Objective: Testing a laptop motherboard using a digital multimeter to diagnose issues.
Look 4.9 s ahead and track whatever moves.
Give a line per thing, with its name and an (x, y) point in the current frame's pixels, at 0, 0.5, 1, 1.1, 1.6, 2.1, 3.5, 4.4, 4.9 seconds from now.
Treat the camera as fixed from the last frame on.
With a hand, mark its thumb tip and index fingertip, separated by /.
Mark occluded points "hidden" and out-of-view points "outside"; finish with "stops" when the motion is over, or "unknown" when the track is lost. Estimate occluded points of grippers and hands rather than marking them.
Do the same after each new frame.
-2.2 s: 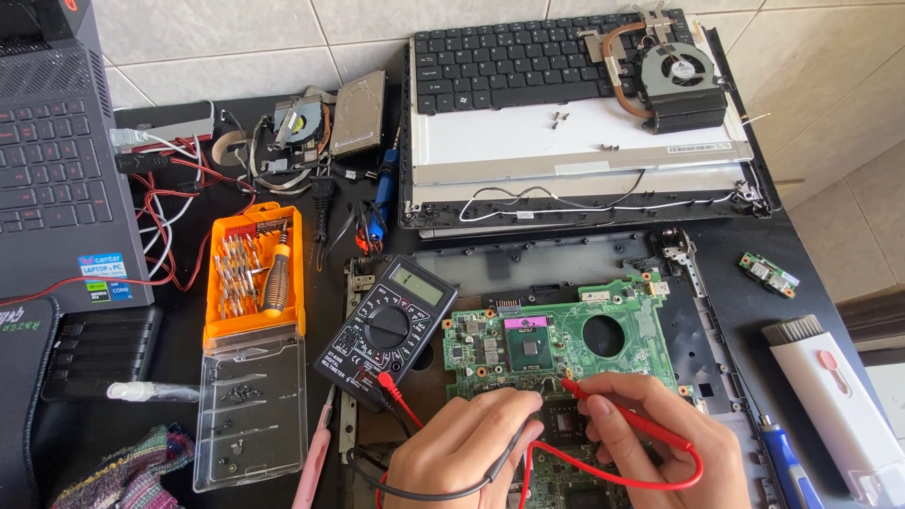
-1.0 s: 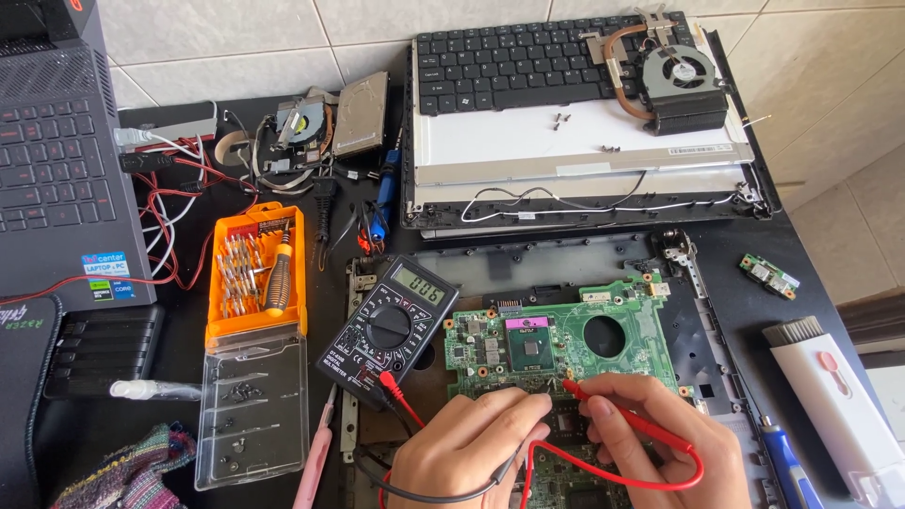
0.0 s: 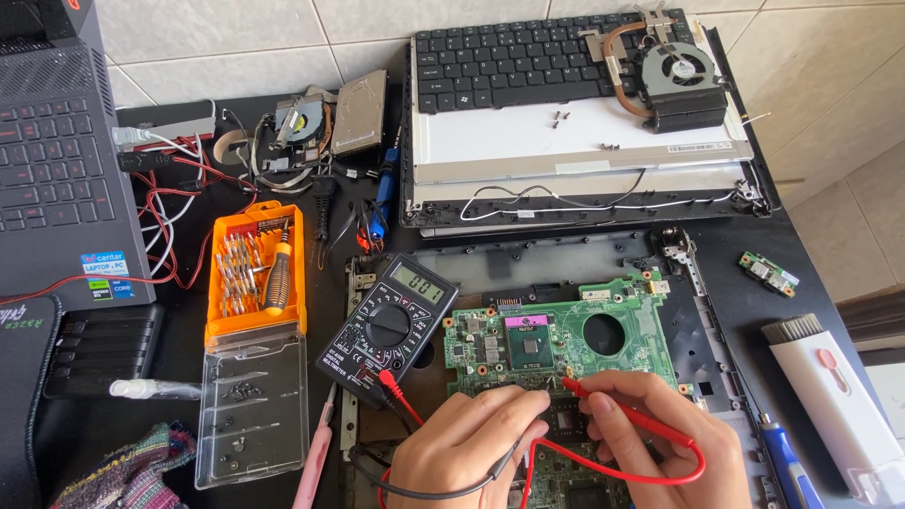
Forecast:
red multimeter probe: (625, 411) (630, 411) (629, 410) (629, 410) (640, 416) (638, 418) (671, 506) (655, 508) (645, 501)
black multimeter probe: (509, 451) (510, 452) (509, 453) (509, 453) (514, 461) (513, 463) (525, 495) (562, 480) (556, 479)
left hand: (534, 423)/(547, 400) (535, 423)/(546, 397) (534, 422)/(546, 396) (534, 422)/(546, 399) (544, 433)/(557, 411) (546, 433)/(558, 408) (534, 491)/(544, 471) (553, 484)/(561, 483) (554, 494)/(560, 488)
right hand: (597, 402)/(580, 395) (602, 398)/(587, 396) (602, 398)/(586, 393) (600, 396)/(585, 395) (613, 397)/(601, 408) (607, 400)/(595, 411) (628, 488)/(617, 491) (615, 478)/(607, 487) (616, 473)/(603, 484)

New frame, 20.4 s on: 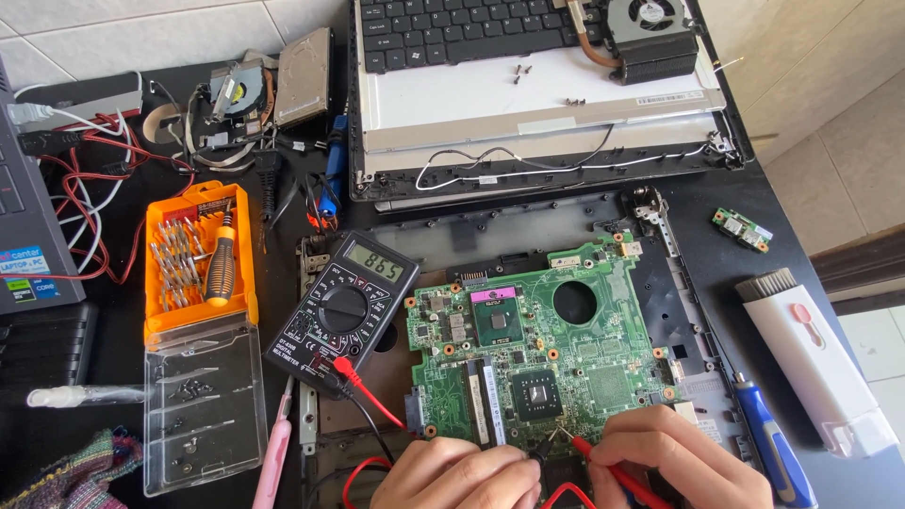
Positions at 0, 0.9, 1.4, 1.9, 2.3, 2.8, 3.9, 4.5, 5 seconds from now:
left hand: (520, 465)/(536, 465) (525, 462)/(536, 464) (527, 462)/(535, 464) (531, 462)/(539, 460) (536, 465)/(540, 458) (530, 463)/(539, 459) (539, 465)/(542, 458) (534, 463)/(541, 460) (530, 465)/(540, 462)

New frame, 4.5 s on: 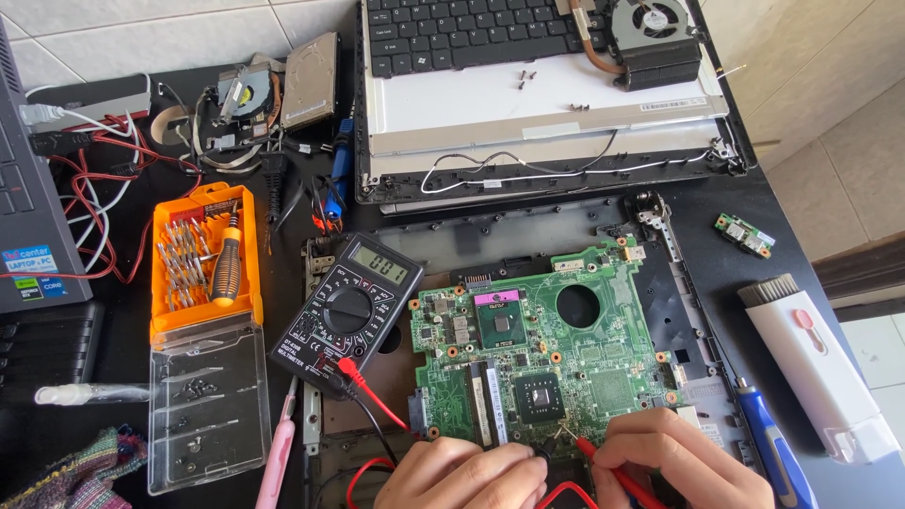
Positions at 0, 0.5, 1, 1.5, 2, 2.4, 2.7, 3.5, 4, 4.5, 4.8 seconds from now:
red multimeter probe: (622, 478) (626, 479) (647, 473) (642, 475) (643, 478) (641, 477) (643, 477) (641, 478) (651, 475) stops
black multimeter probe: (540, 457) (540, 456) (551, 453) (559, 449) (559, 452) (556, 451) (557, 451) (557, 449) (560, 444) stops
left hand: (537, 465)/(544, 462) (533, 467)/(542, 464) (555, 479)/(556, 463) (560, 470)/(562, 457) (557, 470)/(559, 461) (554, 469)/(560, 460) (557, 468)/(560, 460) (547, 461)/(556, 464) (549, 462)/(562, 460) stops
right hand: (595, 449)/(594, 487) (596, 450)/(593, 483) (606, 454)/(615, 471) (605, 457)/(615, 478) (601, 454)/(612, 476) stops

